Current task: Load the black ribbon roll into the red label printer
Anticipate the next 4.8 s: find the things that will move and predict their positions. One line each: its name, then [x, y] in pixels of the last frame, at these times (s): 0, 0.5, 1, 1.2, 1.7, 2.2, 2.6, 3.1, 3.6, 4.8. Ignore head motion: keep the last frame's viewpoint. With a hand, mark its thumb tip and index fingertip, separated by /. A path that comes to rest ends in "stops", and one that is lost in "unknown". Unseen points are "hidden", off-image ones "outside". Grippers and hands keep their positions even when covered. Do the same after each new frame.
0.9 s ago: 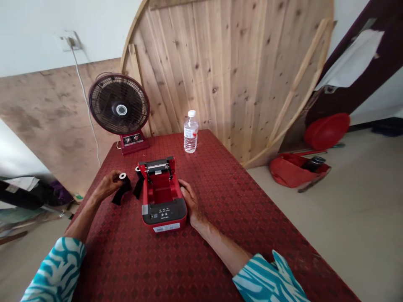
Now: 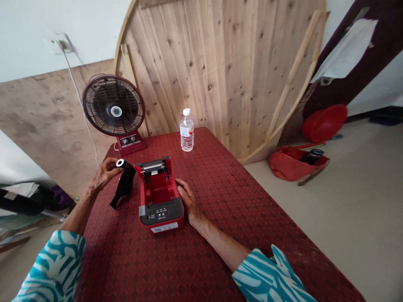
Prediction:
black ribbon roll with white core: [124, 167] [148, 187] [159, 191] [160, 193] [162, 196] [160, 195] [157, 196] hidden hidden hidden
left hand: [125, 169]/[120, 165] [146, 195]/[149, 185] [162, 194]/[163, 190] [162, 193]/[164, 190] [159, 206]/[162, 204] [163, 221]/[167, 220] [161, 228]/[167, 220] [138, 202]/[139, 192] [144, 197]/[141, 185] [142, 209]/[143, 189]
right hand: [179, 187]/[174, 180] [178, 186]/[173, 180] [178, 187]/[173, 179] [178, 187]/[173, 179] [178, 186]/[173, 180] [179, 182]/[174, 176] [172, 158]/[166, 166] [174, 185]/[173, 176] [175, 187]/[173, 176] [179, 188]/[174, 181]

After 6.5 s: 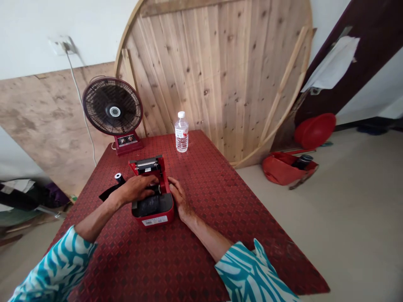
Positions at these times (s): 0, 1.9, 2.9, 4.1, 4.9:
black ribbon roll with white core: [120, 179] [124, 187] [152, 188] [149, 191] hidden
black ribbon roll with white core: [154, 190] [130, 172] stops
left hand: [153, 194]/[159, 186] [121, 190]/[124, 183] [151, 187]/[153, 185] [152, 220]/[157, 212] [136, 194]/[132, 195]
right hand: [170, 184]/[167, 178] [170, 184]/[166, 178] [170, 184]/[166, 178] [169, 161]/[163, 161] [165, 182]/[165, 175]

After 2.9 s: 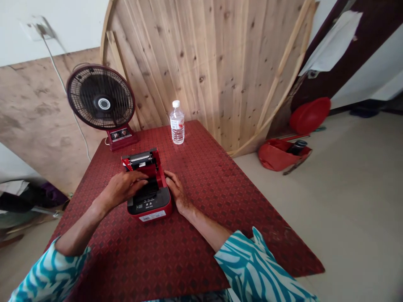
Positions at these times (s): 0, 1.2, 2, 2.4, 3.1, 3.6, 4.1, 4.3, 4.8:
left hand: [147, 183]/[149, 181] [150, 217]/[154, 209] [131, 191]/[128, 192] [132, 188]/[129, 191] [110, 184]/[113, 192] [118, 182]/[119, 180] [127, 195]/[131, 188] [129, 200]/[132, 185] [130, 201]/[131, 182]
right hand: [167, 179]/[163, 172] [165, 155]/[158, 155] [162, 177]/[162, 169] [163, 176]/[163, 169] [168, 179]/[164, 174] stops

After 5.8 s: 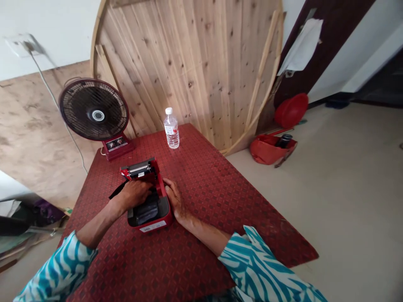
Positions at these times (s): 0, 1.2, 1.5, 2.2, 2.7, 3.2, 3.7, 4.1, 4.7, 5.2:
black ribbon roll with white core: [149, 195] [114, 185] stops
black ribbon roll with white core: [126, 177] [126, 177] [126, 177] [107, 182] [150, 190] [150, 194] [149, 196] [146, 194] hidden hidden
left hand: [150, 193]/[155, 193] [115, 185]/[114, 183] [118, 178]/[120, 170] [107, 187]/[106, 179] [149, 193]/[151, 187] [148, 192]/[151, 187] [143, 211]/[147, 209] [145, 225]/[150, 220] [143, 229]/[147, 221] [133, 199]/[133, 188]
right hand: [167, 186]/[161, 179] [168, 186]/[163, 180] [167, 186]/[163, 180] [167, 186]/[162, 180] [167, 186]/[161, 179] [167, 186]/[161, 179] [166, 185]/[161, 179] [163, 165]/[158, 162] [161, 186]/[159, 176] [162, 186]/[161, 177]

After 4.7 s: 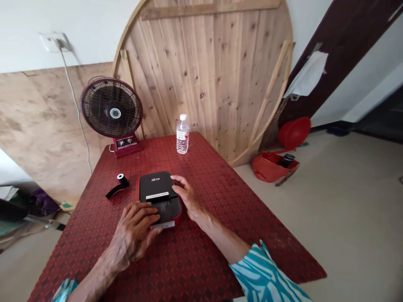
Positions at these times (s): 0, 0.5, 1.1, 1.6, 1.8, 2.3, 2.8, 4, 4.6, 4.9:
black ribbon roll with white core: hidden hidden hidden hidden [158, 194] [158, 194] [161, 191] [136, 175] stops
left hand: [155, 226]/[160, 219] [145, 195]/[143, 185] [142, 203]/[142, 186] [142, 209]/[143, 186] [143, 210]/[143, 186] [144, 201]/[145, 187] [163, 196]/[167, 193] [133, 174]/[132, 170] [124, 181]/[123, 180] [120, 186]/[119, 180]

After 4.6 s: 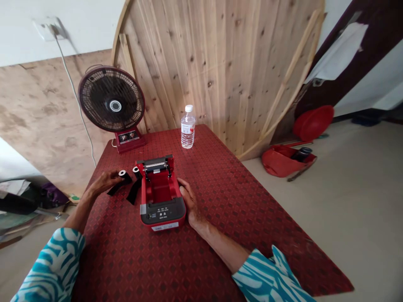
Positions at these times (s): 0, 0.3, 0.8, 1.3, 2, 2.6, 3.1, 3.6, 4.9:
black ribbon roll with white core: [125, 177] [119, 180] [163, 188] [161, 190] [164, 192] [163, 192] [161, 194] hidden hidden
left hand: [125, 178]/[125, 176] [119, 185]/[119, 178] [159, 193]/[163, 184] [160, 192]/[163, 189] [158, 207]/[161, 203] [162, 217]/[165, 219] [159, 225]/[165, 219] [140, 198]/[142, 196] [145, 205]/[145, 186]
right hand: [181, 187]/[176, 179] [181, 186]/[176, 179] [180, 186]/[175, 179] [181, 186]/[176, 179] [181, 187]/[175, 179] [182, 183]/[176, 177] [179, 159]/[169, 165] [176, 189]/[176, 177] [182, 190]/[177, 182]

